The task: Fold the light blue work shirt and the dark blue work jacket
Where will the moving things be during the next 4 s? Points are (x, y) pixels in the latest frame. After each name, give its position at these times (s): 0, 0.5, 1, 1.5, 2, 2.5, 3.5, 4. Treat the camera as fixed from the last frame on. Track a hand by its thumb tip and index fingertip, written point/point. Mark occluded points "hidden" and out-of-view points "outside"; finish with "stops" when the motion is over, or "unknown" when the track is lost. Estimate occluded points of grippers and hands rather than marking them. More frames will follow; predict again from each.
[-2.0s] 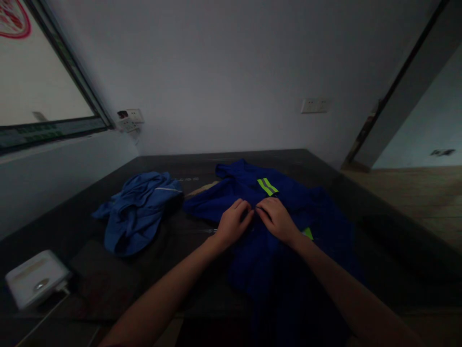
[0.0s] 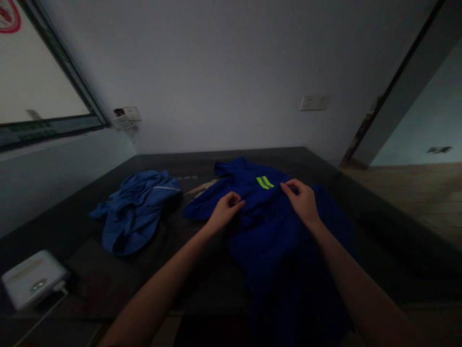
left hand: (245, 202)/(241, 203) (248, 204)/(248, 204) (246, 200)/(243, 202) (247, 205)/(249, 202) (255, 210)/(252, 210) (251, 206)/(249, 209) (256, 207)/(255, 205) (254, 210)/(254, 206)
right hand: (282, 184)/(283, 190) (255, 207)/(257, 202) (256, 205)/(256, 205) (257, 203)/(257, 206) (257, 205)/(256, 207) (254, 210)/(257, 212) (260, 205)/(260, 205) (259, 209)/(257, 210)

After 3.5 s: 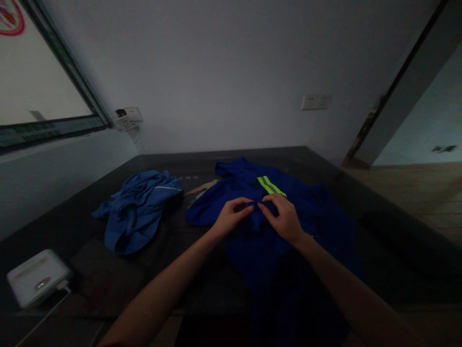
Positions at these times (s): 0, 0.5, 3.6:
left hand: (256, 207)/(256, 205) (255, 210)/(254, 206) (237, 216)/(236, 197)
right hand: (260, 205)/(260, 205) (259, 209)/(257, 210) (332, 253)/(326, 242)

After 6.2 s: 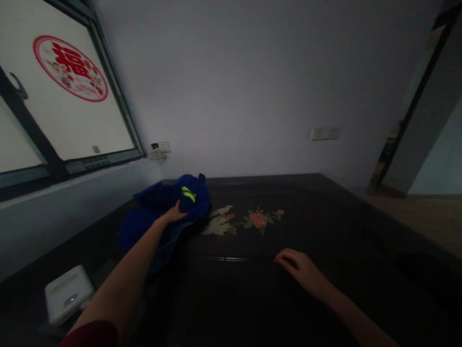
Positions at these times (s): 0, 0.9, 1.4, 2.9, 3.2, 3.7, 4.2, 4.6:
right hand: (279, 258)/(275, 264) (262, 245)/(262, 253) (261, 246)/(262, 256) (260, 248)/(261, 260) (261, 247)/(262, 261) (260, 249)/(262, 262) stops

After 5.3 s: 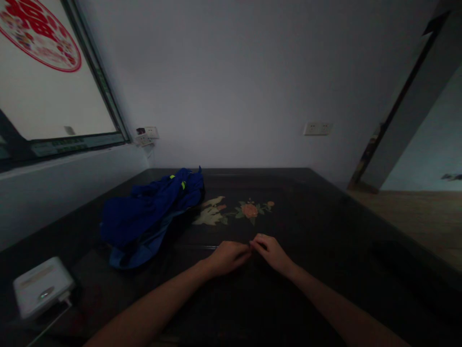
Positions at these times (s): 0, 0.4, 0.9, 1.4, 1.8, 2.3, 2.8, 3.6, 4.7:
dark blue work jacket: (149, 204) (149, 204) (149, 204) (149, 204) (149, 204) (149, 204) (156, 202) (163, 193) (246, 212)
left hand: (248, 257)/(248, 260) (248, 257)/(248, 260) (248, 257)/(248, 260) (248, 257)/(248, 260) (248, 257)/(249, 259) (245, 249)/(245, 251) (169, 201)/(164, 189) (149, 190)/(151, 187) (169, 189)/(170, 190)
right hand: (250, 241)/(252, 252) (250, 241)/(252, 252) (250, 242)/(252, 252) (250, 243)/(252, 252) (250, 242)/(253, 253) (248, 242)/(248, 248) (213, 208)/(208, 205) (192, 207)/(188, 204) (388, 184)/(367, 188)

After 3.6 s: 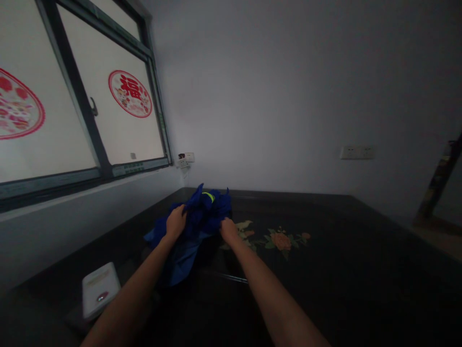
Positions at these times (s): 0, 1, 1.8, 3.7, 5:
dark blue work jacket: (199, 214) (284, 246) (279, 260) (323, 330) (304, 310)
left hand: (187, 210)/(188, 207) (205, 212)/(204, 212) (225, 267)/(231, 244) (233, 230)/(233, 229) (205, 191)/(207, 186)
right hand: (221, 230)/(218, 227) outside/(451, 232) (328, 256)/(315, 244) outside (383, 220)/(379, 214)

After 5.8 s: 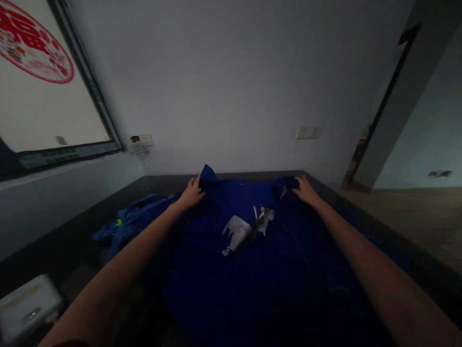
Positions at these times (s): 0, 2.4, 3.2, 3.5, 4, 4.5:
dark blue work jacket: (256, 265) (257, 272) (260, 268) (268, 263) (269, 259) (268, 257)

